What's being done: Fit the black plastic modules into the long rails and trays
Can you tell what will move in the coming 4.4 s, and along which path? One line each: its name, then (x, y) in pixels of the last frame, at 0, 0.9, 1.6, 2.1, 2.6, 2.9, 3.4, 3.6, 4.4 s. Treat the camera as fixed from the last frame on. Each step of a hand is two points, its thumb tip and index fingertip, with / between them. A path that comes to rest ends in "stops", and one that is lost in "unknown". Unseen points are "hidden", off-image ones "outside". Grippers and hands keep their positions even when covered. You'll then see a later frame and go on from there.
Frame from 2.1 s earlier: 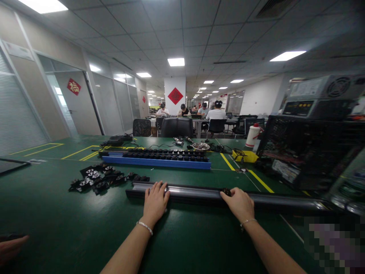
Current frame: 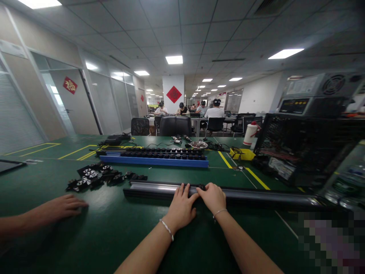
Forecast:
black plastic socket module: (201, 187) (197, 187) (188, 187) (179, 186) (169, 185) (163, 185) (151, 184) (147, 184) (132, 182)
left hand: (195, 211)/(199, 193) (208, 206)/(203, 189) (198, 198)/(195, 188) (187, 195)/(186, 187) (176, 193)/(177, 186) (169, 191)/(170, 186) (154, 189)/(157, 185) (150, 189)/(153, 185) (136, 186)/(138, 183)
right hand: (199, 188)/(205, 190) (207, 187)/(206, 188) (212, 191)/(211, 193) (211, 192)/(213, 199) (211, 193)/(213, 199) (211, 192)/(213, 199) (210, 193)/(213, 199) (210, 193)/(213, 199) (208, 199)/(212, 198)

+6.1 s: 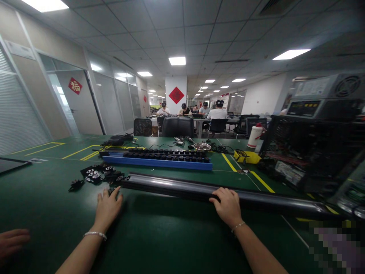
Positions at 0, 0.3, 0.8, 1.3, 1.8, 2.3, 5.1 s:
long black rail: (224, 196) (214, 181) (209, 174) (205, 173) stops
long blue rail with modules: (157, 161) (157, 161) (157, 161) (161, 162) (163, 157) (174, 164) (236, 193)
left hand: (121, 194)/(120, 188) (145, 188)/(146, 181) (160, 188)/(162, 180) (162, 186)/(164, 178) (163, 165)/(164, 165) (163, 161)/(169, 163) (175, 185)/(172, 185)
right hand: (212, 197)/(212, 196) (201, 180)/(201, 181) (193, 176)/(195, 178) (210, 167)/(212, 168) (213, 160)/(215, 161) (241, 172)/(244, 175) (321, 194)/(332, 202)

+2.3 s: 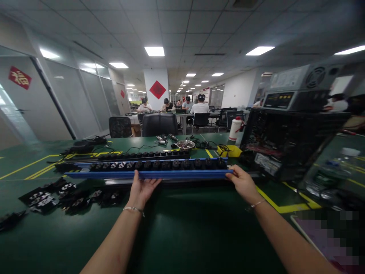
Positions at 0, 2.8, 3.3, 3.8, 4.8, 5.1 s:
long blue rail with modules: (152, 172) (222, 197) (217, 208) stops
black socket module with white markings: (121, 165) (121, 165) (121, 165) (158, 199) (147, 199) (145, 199)
left hand: (138, 169)/(147, 170) (154, 198)/(151, 197) (149, 210)/(149, 208) (159, 203)/(154, 195) (148, 203)/(144, 198) (145, 203)/(142, 198)
right hand: (225, 173)/(228, 175) (292, 181)/(300, 186) (297, 180)/(296, 185) unknown

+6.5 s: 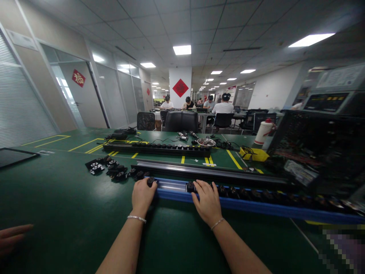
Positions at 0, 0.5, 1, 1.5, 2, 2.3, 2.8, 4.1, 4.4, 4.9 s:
black socket module with white markings: (151, 181) (147, 180) (141, 179) (130, 181) (119, 187) (123, 188) (132, 192) stops
black plastic socket module: (190, 186) (190, 186) (190, 186) (190, 186) (190, 186) (190, 186) (192, 187) (179, 185) (173, 184) (166, 183)
left hand: (154, 182)/(152, 181) (150, 182)/(147, 180) (144, 181)/(143, 180) (133, 183)/(131, 185) (123, 187)/(120, 187) (135, 178)/(131, 174) (196, 191)/(194, 179) (179, 188)/(181, 180) (173, 187)/(175, 179) (165, 185)/(168, 178)

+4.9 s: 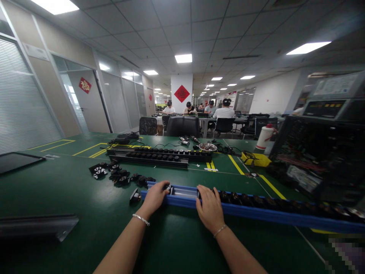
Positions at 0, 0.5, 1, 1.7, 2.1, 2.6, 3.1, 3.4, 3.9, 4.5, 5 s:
black socket module with white markings: (135, 197) (135, 197) (135, 197) hidden hidden (123, 200) (112, 199) (106, 198) stops
black plastic socket module: (168, 188) (161, 187) (155, 186) (149, 185) (146, 184) (144, 184) (133, 185) (127, 186) (126, 189) stops
left hand: (167, 190)/(169, 183) (160, 190)/(163, 182) (154, 189)/(157, 181) (148, 187)/(151, 180) (145, 187)/(148, 179) (144, 186)/(147, 179) unknown
right hand: (199, 198)/(196, 188) (199, 198)/(196, 187) (199, 198)/(196, 188) (199, 197)/(196, 188) (198, 198)/(196, 188) (198, 197)/(196, 188) (199, 198)/(196, 188) (199, 198)/(197, 188) (213, 198)/(209, 185) stops

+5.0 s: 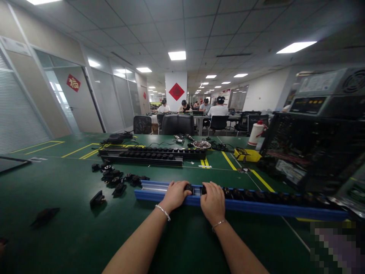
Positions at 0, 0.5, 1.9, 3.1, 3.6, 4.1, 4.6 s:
black plastic socket module: (188, 189) (182, 188) (163, 186) (146, 185) (142, 184) (134, 183) (119, 190)
left hand: (190, 192)/(190, 186) (183, 190)/(184, 184) (162, 188)/(164, 182) (145, 186)/(149, 179) (142, 186)/(146, 179) (133, 185)/(137, 179) (119, 193)/(121, 186)

